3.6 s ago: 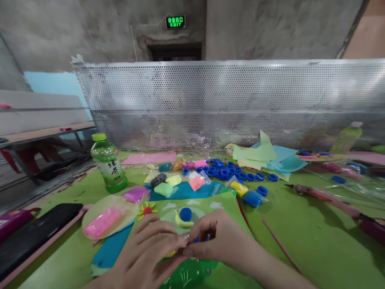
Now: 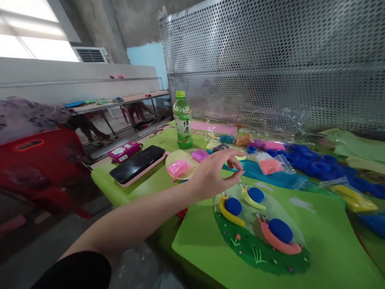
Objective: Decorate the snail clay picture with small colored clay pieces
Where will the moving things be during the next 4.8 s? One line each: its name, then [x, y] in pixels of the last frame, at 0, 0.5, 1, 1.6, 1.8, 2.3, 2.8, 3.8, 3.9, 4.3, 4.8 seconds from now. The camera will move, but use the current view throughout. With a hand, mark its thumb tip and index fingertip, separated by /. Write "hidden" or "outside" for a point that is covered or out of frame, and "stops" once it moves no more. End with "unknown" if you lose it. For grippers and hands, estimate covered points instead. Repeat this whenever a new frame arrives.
left hand: [242, 172]/[247, 159] [240, 173]/[248, 158] [240, 173]/[254, 160] [240, 173]/[250, 159] [242, 175]/[251, 160] [243, 177]/[247, 160] [243, 174]/[246, 162] [247, 183]/[253, 173] [248, 183]/[252, 174] [249, 183]/[253, 174] [249, 191]/[250, 180]

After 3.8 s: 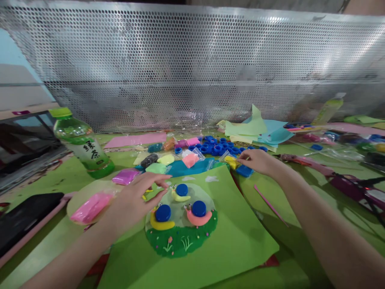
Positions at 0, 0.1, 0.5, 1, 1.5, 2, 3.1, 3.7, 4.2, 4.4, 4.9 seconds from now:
left hand: [166, 190]/[170, 179] [166, 190]/[169, 179] [167, 190]/[170, 180] [168, 197]/[171, 185] [169, 199]/[175, 184] [170, 200]/[174, 186] [160, 210]/[172, 200] [164, 206]/[175, 189] [175, 210]/[194, 183] [174, 207]/[191, 180] [171, 204]/[188, 180]

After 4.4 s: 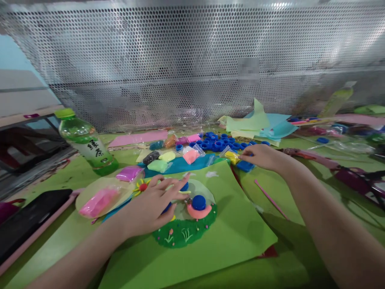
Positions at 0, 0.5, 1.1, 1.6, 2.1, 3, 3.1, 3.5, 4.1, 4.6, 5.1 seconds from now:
bag of purple clay: [129, 173] [129, 173] [129, 173] [129, 173] [129, 173] [129, 173] [129, 173] [129, 173] [129, 173] [130, 174] [180, 177]
left hand: [175, 201]/[190, 175] [172, 199]/[187, 175] [175, 202]/[186, 173] [179, 201]/[185, 170] [180, 197]/[182, 170] [224, 233]/[231, 201] [227, 227]/[232, 195] [224, 232]/[226, 202] [120, 230]/[115, 220] [133, 172]/[138, 161] [189, 185]/[190, 154]

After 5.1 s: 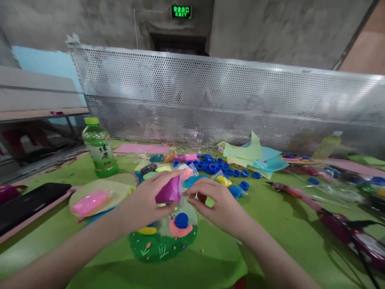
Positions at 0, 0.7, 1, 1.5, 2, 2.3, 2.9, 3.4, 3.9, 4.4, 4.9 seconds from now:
bag of purple clay: [170, 191] [168, 211] [172, 212] [176, 219] [176, 217] [182, 205] [173, 207] [181, 206] [179, 211] [180, 212] [185, 211]
left hand: [175, 200]/[182, 172] [175, 228]/[176, 188] [180, 233]/[177, 187] [182, 240]/[188, 199] [175, 224]/[167, 224] [173, 221]/[168, 227] [177, 227]/[170, 225] [172, 213]/[170, 222] [176, 219]/[165, 214] [176, 226]/[170, 209] [178, 226]/[175, 208]
right hand: [190, 200]/[182, 198] [184, 210]/[174, 211] [185, 208]/[183, 208] [183, 218]/[180, 226] [175, 225]/[177, 232] [182, 221]/[188, 229] [177, 228]/[182, 239] [193, 207]/[195, 217] [190, 208]/[189, 213] [188, 214]/[185, 208] [186, 215]/[185, 214]

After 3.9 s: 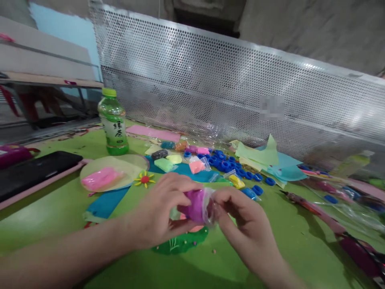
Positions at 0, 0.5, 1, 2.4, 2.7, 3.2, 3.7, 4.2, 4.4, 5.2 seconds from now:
bag of purple clay: [197, 206] [194, 208] [199, 207] [193, 200] [194, 202] [190, 198] [195, 202] [201, 203] [201, 203] [189, 199]
left hand: [199, 216]/[189, 210] [198, 224]/[192, 204] [198, 223]/[196, 203] [198, 215]/[194, 194] [198, 218]/[195, 197] [200, 216]/[193, 190] [200, 217]/[194, 196] [197, 217]/[196, 204] [197, 220]/[196, 208] [193, 211]/[194, 192]
right hand: [214, 207]/[216, 213] [208, 211]/[204, 204] [205, 212]/[203, 210] [215, 197]/[209, 199] [210, 203]/[203, 206] [223, 195]/[219, 195] [213, 201]/[208, 202] [210, 203]/[207, 204] [209, 205]/[206, 211] [235, 185]/[234, 187]

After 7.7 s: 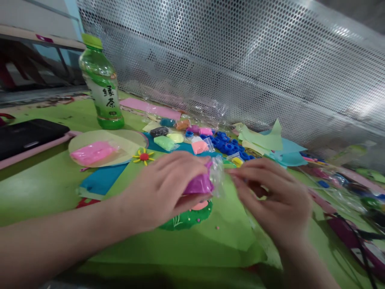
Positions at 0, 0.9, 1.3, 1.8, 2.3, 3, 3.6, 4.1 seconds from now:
bag of purple clay: [202, 180] [199, 181] [199, 180] [194, 179] [193, 176] [194, 177] [193, 177] [190, 178]
small pinch of purple clay: hidden hidden [248, 192] [252, 179] [255, 177] [259, 175] hidden hidden
left hand: [206, 195]/[205, 173] [203, 195]/[202, 173] [203, 195]/[204, 174] [195, 186]/[201, 170] [201, 188]/[199, 166] [201, 188]/[199, 166] [204, 189]/[200, 167] [195, 188]/[194, 165]
right hand: [235, 179]/[229, 179] [243, 187]/[239, 189] [246, 194]/[243, 199] [251, 173]/[246, 193] [257, 178]/[256, 185] [256, 173]/[246, 186] [252, 189]/[254, 184] [246, 184]/[250, 189]

